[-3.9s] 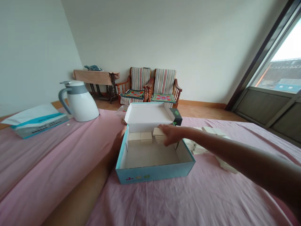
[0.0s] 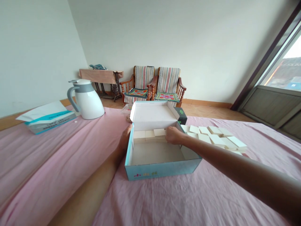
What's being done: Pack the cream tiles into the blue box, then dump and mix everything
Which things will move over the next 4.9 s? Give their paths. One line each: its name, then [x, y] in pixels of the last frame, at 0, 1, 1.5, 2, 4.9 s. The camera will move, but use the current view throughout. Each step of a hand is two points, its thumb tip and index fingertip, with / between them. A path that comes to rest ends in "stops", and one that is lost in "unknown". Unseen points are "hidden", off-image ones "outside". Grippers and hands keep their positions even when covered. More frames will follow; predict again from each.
right hand: [169, 138]/[168, 138] [164, 135]/[163, 136] [163, 138]/[162, 133] [152, 140]/[150, 130] [229, 166]/[232, 157]

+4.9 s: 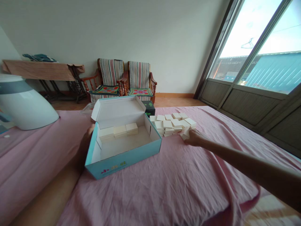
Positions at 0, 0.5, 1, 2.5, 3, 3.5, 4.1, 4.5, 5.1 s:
stack of cream tiles: [185, 134] [166, 132] [126, 128] hidden [121, 143] stops
cream tile: hidden hidden hidden hidden hidden [130, 136] [129, 128] stops

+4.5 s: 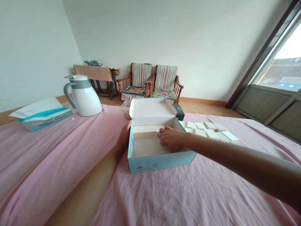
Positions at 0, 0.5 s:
right hand: [164, 146]/[168, 147] [173, 143]/[169, 136]

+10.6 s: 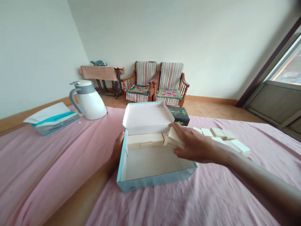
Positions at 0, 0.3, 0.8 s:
stack of cream tiles: [175, 138] [139, 154] [139, 155]
right hand: [177, 150]/[170, 132] [147, 162]/[138, 149] [147, 163]/[136, 146]

